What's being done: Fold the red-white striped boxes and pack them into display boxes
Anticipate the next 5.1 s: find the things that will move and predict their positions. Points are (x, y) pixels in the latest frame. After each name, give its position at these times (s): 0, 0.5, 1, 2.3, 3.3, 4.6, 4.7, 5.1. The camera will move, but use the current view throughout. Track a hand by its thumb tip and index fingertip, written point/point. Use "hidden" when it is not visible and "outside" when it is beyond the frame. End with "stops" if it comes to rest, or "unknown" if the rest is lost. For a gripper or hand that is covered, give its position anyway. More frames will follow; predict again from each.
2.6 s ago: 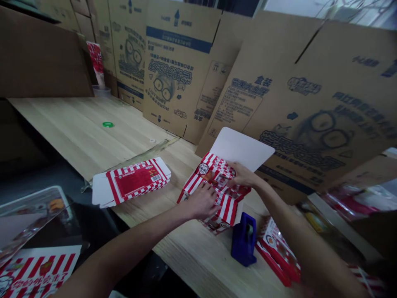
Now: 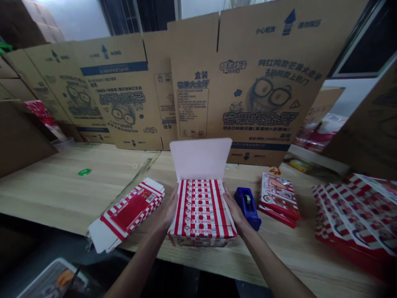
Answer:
left hand: (179, 191)/(181, 185) (179, 190)/(177, 179) (179, 187)/(183, 185) (195, 237)/(195, 211) (195, 226)/(191, 203) (217, 235)/(215, 211) (226, 232)/(228, 208) (229, 232)/(235, 217)
right hand: (225, 192)/(223, 181) (221, 189)/(221, 177) (224, 188)/(221, 187) (213, 234)/(207, 210) (223, 213)/(218, 199) (226, 234)/(223, 213) (225, 231)/(232, 207) (224, 229)/(231, 211)

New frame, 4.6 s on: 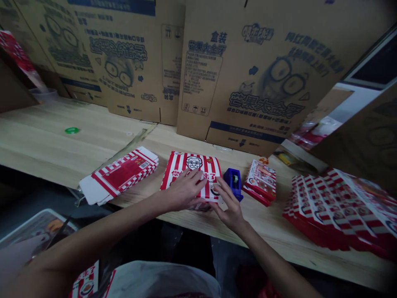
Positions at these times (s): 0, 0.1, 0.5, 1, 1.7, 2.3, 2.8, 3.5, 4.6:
red-white striped display box with lid: (192, 179) (192, 179) (192, 179) (191, 180) (190, 177) (189, 176) (190, 173) (188, 171) (189, 169)
left hand: (205, 201)/(206, 182) (213, 200)/(219, 181) (216, 200)/(224, 189) (214, 200)/(223, 190) (206, 206)/(216, 193) (185, 197)/(189, 191) (182, 193)/(186, 187) (181, 187)/(184, 183) (175, 183)/(179, 177)
right hand: (212, 201)/(214, 184) (212, 199)/(223, 180) (212, 198)/(221, 184) (203, 204)/(220, 184) (207, 201)/(226, 183) (208, 200)/(207, 190) (197, 200)/(189, 192) (193, 188)/(190, 189) (193, 186)/(190, 188)

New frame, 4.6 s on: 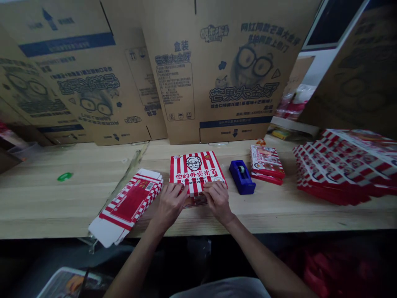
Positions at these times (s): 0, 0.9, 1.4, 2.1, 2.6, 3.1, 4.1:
strip of clear tape: hidden hidden hidden hidden (252, 191) (236, 186) (194, 180)
left hand: (187, 194)/(189, 187) (192, 195)/(194, 188) (192, 194)/(194, 188) (192, 194)/(194, 188) (192, 194)/(194, 188) (192, 194)/(194, 189) (196, 197)/(193, 192)
right hand: (206, 191)/(203, 194) (203, 193)/(201, 192) (253, 179)/(251, 183) (250, 179)/(251, 183) (253, 192)/(253, 197) (235, 191)/(239, 196) (199, 192)/(200, 184)

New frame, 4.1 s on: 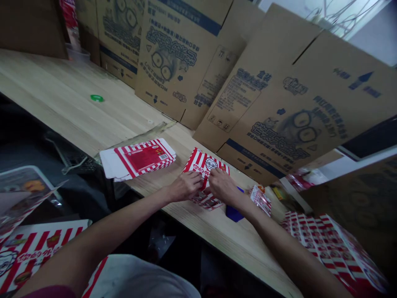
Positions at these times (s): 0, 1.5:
strip of clear tape: (208, 176) (209, 184)

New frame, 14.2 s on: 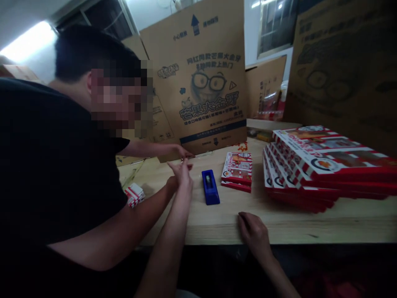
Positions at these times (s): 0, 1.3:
left hand: (186, 157)/(175, 154) (203, 215)/(206, 219)

